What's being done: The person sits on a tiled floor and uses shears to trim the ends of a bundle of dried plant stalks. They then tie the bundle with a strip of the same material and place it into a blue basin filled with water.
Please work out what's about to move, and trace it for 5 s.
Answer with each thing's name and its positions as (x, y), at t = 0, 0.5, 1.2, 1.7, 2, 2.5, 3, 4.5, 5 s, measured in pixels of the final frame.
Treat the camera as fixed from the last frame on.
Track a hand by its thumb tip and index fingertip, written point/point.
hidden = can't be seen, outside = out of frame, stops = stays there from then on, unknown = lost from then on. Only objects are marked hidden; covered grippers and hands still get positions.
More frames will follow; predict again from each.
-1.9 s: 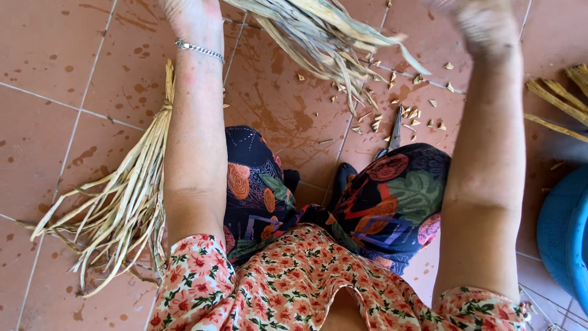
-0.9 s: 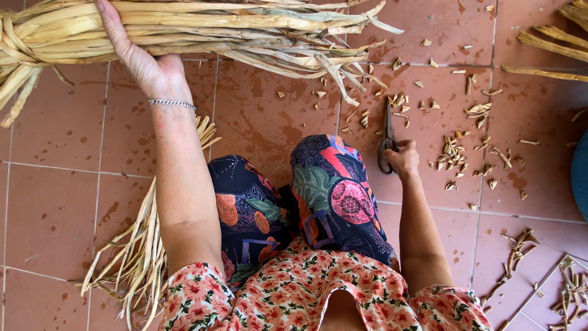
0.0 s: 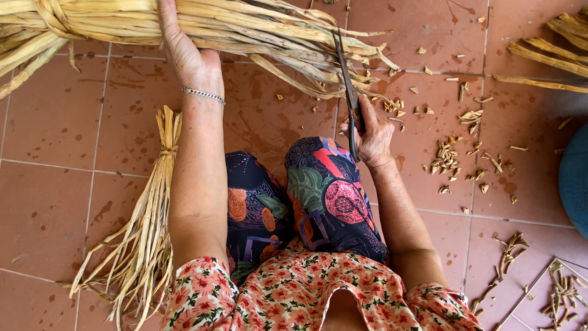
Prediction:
black-handled metal shears: (351, 97) (387, 113) (406, 98) (371, 133) (369, 113) (383, 132) (370, 116) (359, 128) (373, 109)
large tied bundle of pale dried stalks: (184, 23) (176, 20) (175, 26) (166, 30) (170, 29) (163, 35) (163, 31) hidden hidden
left hand: (163, 5)/outside (146, 3)/outside (125, 7)/outside (112, 13)/outside (114, 13)/(115, 2) (99, 17)/(101, 4) (102, 20)/(100, 9) unknown
right hand: (338, 123)/(363, 93) (377, 129)/(392, 109) (401, 116)/(394, 106) (364, 150)/(382, 128) (362, 125)/(372, 110) (371, 148)/(390, 133) (361, 130)/(380, 117) (368, 140)/(368, 131) (391, 152)/(391, 144)

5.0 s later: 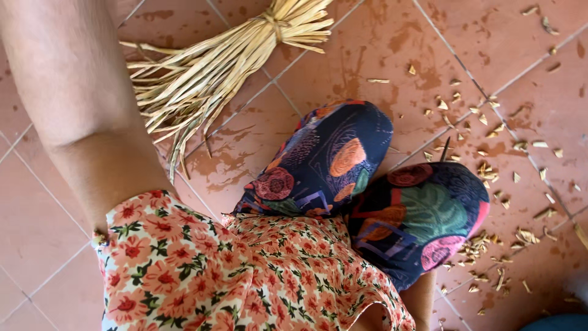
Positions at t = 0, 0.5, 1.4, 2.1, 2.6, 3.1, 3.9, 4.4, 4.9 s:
black-handled metal shears: (445, 152) (458, 164) (427, 206) (426, 303) (435, 296) (438, 297) (439, 312) (407, 327) outside
large tied bundle of pale dried stalks: hidden (171, 53) (198, 38) (248, 14) (297, 24) stops
tied bundle of pale dried stalks: (221, 69) (221, 69) (220, 58) (267, 33) (327, 66) stops
pile of stalk trimmings: (478, 244) (478, 244) (478, 244) (478, 244) (478, 244) (478, 244) (470, 274) (459, 274) (459, 274)
right hand: (423, 199)/(428, 193) (429, 208)/(436, 203) (417, 212)/(430, 206) (410, 294)/(418, 300) (421, 293)/(429, 302) (424, 294)/(433, 299) (426, 313)/(437, 317) (396, 323)/(404, 330) outside

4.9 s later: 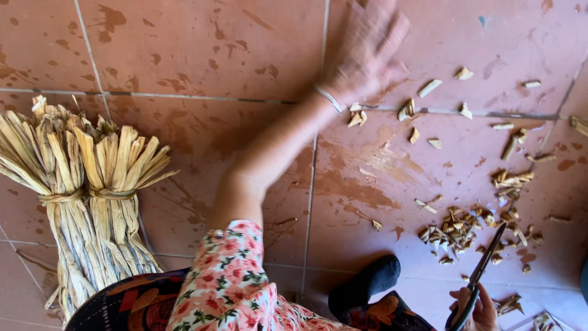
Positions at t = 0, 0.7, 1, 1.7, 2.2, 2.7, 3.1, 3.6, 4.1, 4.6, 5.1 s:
black-handled metal shears: (476, 278) (463, 311) (448, 310) (460, 312) (454, 307) (446, 300) (452, 296) (446, 186) (417, 178) (421, 176) (387, 160)
pile of stalk trimmings: (464, 230) (464, 230) (464, 230) (464, 230) (464, 230) (500, 310) outside outside (452, 298) (427, 290) (427, 290)
right hand: (464, 288)/(475, 286) (454, 318)/(463, 312) (441, 318)/(450, 312) (449, 320)/(459, 314) (443, 310)/(456, 308) (434, 301)/(452, 304) (431, 295)/(465, 313) (376, 241)/(403, 237) (434, 254)/(456, 249) (447, 183)/(492, 180) (480, 250)/(495, 251)

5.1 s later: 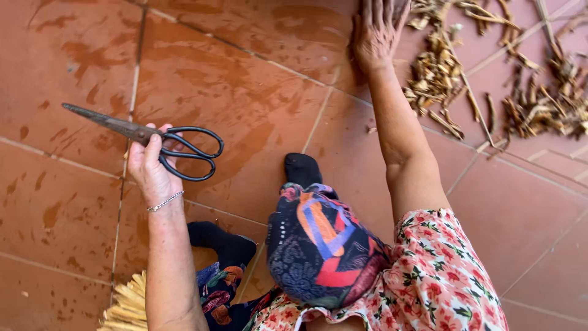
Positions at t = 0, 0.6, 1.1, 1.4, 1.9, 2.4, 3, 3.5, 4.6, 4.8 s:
black-handled metal shears: (147, 136) (159, 118) (121, 108) (139, 94) (128, 104) (64, 42) outside outside outside outside
pile of stalk trimmings: (435, 74) (435, 74) (513, 108) (498, 114) (519, 137) (582, 76) stops
left hand: (155, 134)/(150, 125) (164, 117)/(159, 105) (128, 108)/(122, 98) (150, 95)/(143, 79) (124, 99)/(124, 92) (76, 15)/(72, 10) outside outside outside (318, 3)/outside
right hand: (358, 14)/outside (333, 136)/(327, 118) (476, 77)/(479, 66) (323, 191)/(317, 175) (466, 109)/(476, 101) (403, 143)/(431, 119) (415, 149)/(444, 131) (411, 168)/(430, 156) (428, 149)/(430, 146) (466, 122)/(465, 121)

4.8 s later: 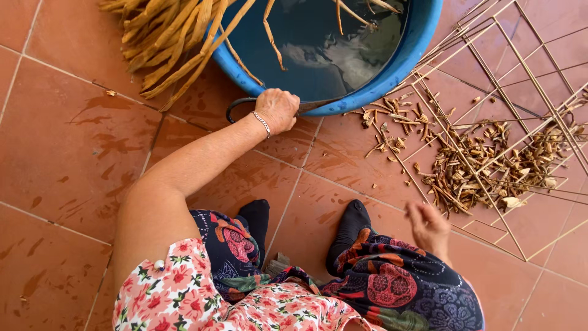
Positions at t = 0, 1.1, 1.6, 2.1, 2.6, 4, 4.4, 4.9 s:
black-handled metal shears: (283, 107) (312, 121) (365, 128) (396, 177) (406, 185) (403, 185) (414, 178) (380, 182)
tied bundle of golden-brown stalks: hidden (255, 4) (255, 4) (245, 7) (237, 10) (289, 117) (286, 113) (284, 107)
blue plastic basin: (317, 37) (320, 51) stops
left hand: (294, 119)/(289, 108) (329, 116)/(321, 120) (366, 114)/(369, 123) unknown
right hand: (409, 205)/(408, 204) (404, 163)/(409, 155) (369, 167)/(381, 139) (393, 188)/(393, 169) (417, 200)/(403, 173) (410, 208)/(399, 172) (413, 190)/(402, 172) (381, 198)/(374, 176)

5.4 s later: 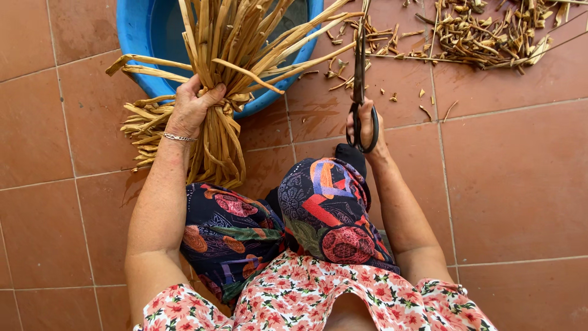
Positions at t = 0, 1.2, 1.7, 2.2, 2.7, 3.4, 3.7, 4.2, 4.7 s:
black-handled metal shears: (359, 92) (302, 86) (332, 85) (313, 80) (318, 89) (325, 103) (311, 92) (304, 87) (311, 91)
tied bundle of golden-brown stalks: (217, 90) (229, 79) (230, 78) (237, 83) (243, 82) (198, 79) (186, 88) (189, 95) (198, 94)
left hand: (223, 87)/(222, 72) (239, 70)/(233, 61) (238, 62)/(225, 56) (243, 74)/(239, 65) (252, 77)/(244, 67) (172, 52)/(183, 44) (144, 62)/(154, 50) (144, 68)/(158, 55) (155, 64)/(163, 54)
right hand: (367, 103)/(351, 97) (295, 116)/(310, 76) (321, 112)/(336, 78) (302, 109)/(320, 68) (310, 110)/(322, 82) (322, 125)/(333, 93) (307, 114)/(317, 83) (301, 112)/(315, 79) (305, 111)/(322, 85)

